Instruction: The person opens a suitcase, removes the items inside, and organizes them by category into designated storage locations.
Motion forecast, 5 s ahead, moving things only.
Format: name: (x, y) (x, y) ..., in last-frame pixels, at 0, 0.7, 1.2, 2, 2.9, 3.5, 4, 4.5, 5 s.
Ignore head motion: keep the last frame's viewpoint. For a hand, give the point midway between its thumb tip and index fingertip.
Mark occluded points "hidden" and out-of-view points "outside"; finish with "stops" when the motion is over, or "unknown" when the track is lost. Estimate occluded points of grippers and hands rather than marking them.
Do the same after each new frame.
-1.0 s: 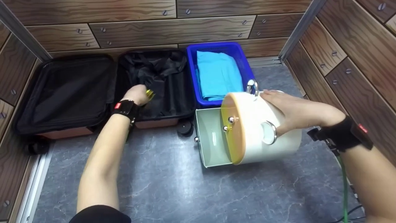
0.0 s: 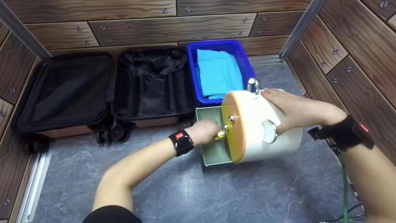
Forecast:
pale green organizer drawer: (214, 139) (214, 139) (214, 139) (214, 136) (224, 135) (225, 138) stops
left hand: (218, 138) (217, 140) (218, 136) (205, 140) (224, 138) (227, 138) (227, 135) (197, 114) (160, 110)
right hand: (268, 117) (268, 116) (268, 116) (269, 116) (267, 116) (268, 116) (269, 115) (269, 116) (268, 103)

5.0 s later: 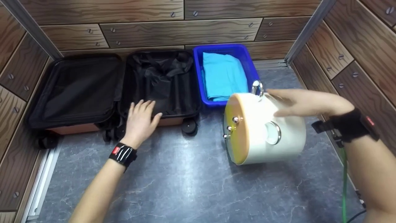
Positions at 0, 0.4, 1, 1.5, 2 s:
round white cosmetic organizer: (265, 128) (265, 128) (274, 128) (294, 128) (299, 122)
pale green organizer drawer: (228, 141) (228, 141) (236, 138) (257, 139) (275, 136)
left hand: (165, 111) (158, 113) (158, 114) (158, 119) (158, 119)
right hand: (272, 105) (258, 89) (272, 96) (290, 93) (307, 88)

